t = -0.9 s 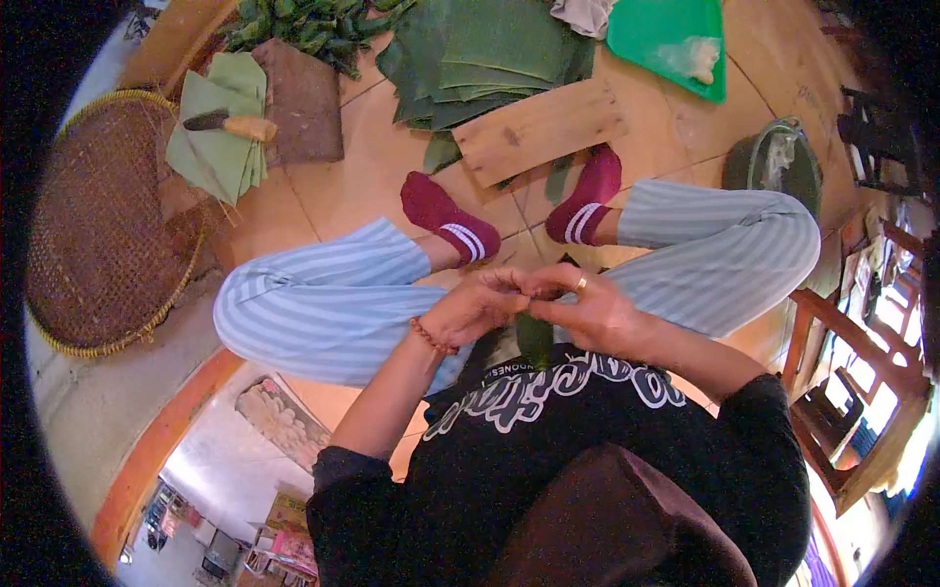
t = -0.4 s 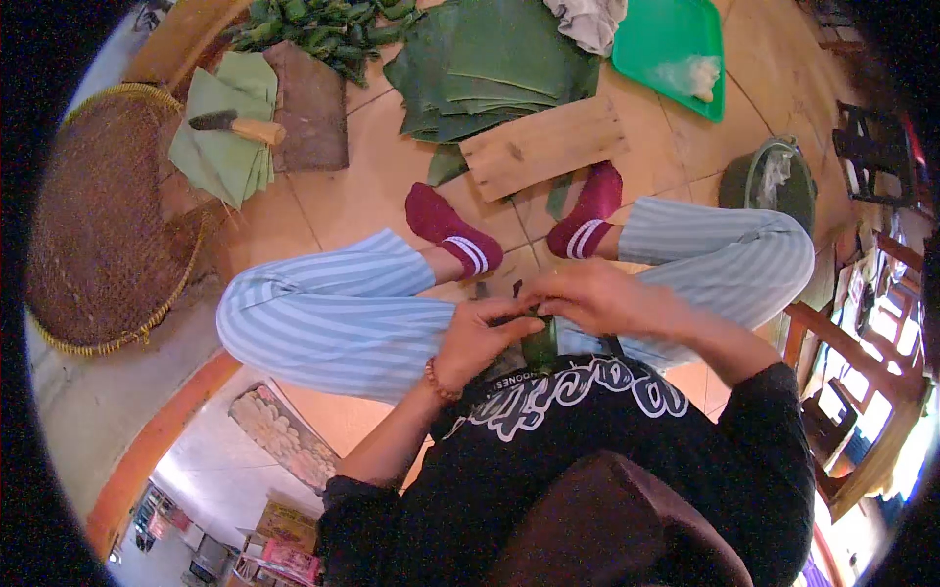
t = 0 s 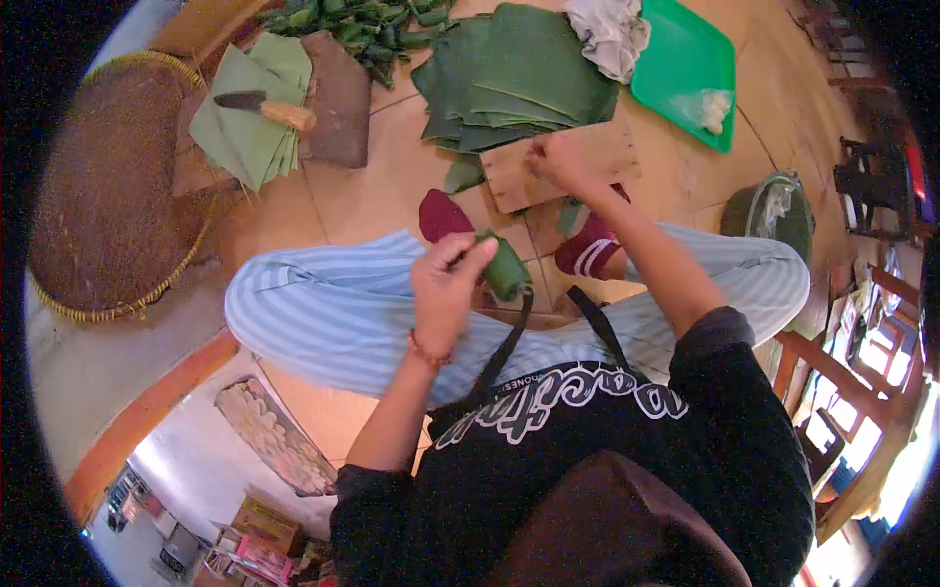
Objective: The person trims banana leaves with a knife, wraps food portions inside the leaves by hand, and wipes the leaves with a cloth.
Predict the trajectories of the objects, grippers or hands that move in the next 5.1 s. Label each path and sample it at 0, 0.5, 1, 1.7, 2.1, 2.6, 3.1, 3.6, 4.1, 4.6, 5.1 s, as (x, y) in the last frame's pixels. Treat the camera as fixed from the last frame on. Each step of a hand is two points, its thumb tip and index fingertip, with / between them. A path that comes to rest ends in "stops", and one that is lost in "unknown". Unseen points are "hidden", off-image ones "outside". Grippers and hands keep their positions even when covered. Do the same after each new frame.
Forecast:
rolled banana leaf parcel: (502, 267) (489, 244) (512, 240) (522, 253) (527, 257) (529, 263) (532, 271) (540, 285) (554, 342) stops
left hand: (491, 248)/(489, 248) (472, 223)/(469, 227) (495, 218)/(490, 217) (507, 225)/(505, 214) (508, 230)/(513, 213) (515, 237)/(519, 218) (516, 243)/(524, 224) (525, 264)/(524, 251) (541, 323)/(539, 314) (540, 315)/(539, 318) (542, 315)/(539, 318)
right hand: (530, 155)/(535, 154) (541, 145)/(546, 144) (543, 201)/(535, 191) (530, 229)/(538, 219) (532, 228)/(537, 218) (535, 236)/(537, 230) (535, 239)/(541, 229) (548, 257)/(551, 251) (554, 312)/(555, 306) (563, 327)/(564, 319) (553, 328)/(554, 318)

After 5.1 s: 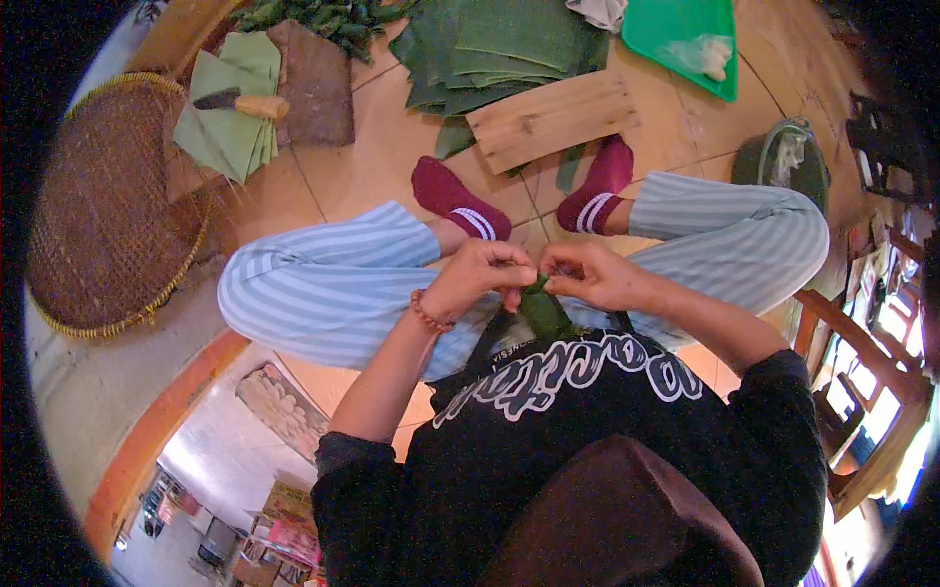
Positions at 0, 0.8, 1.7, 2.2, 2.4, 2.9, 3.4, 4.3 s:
crumpled white cloth: (598, 12) (598, 12) (598, 12) (598, 12) (598, 12) (598, 12) outside outside
right hand: (547, 290)/(548, 280) (551, 280)/(553, 274) (584, 76)/(593, 80) (594, 100)/(600, 101) (623, 129)/(627, 130) (620, 124)/(623, 119) outside (508, 8)/outside

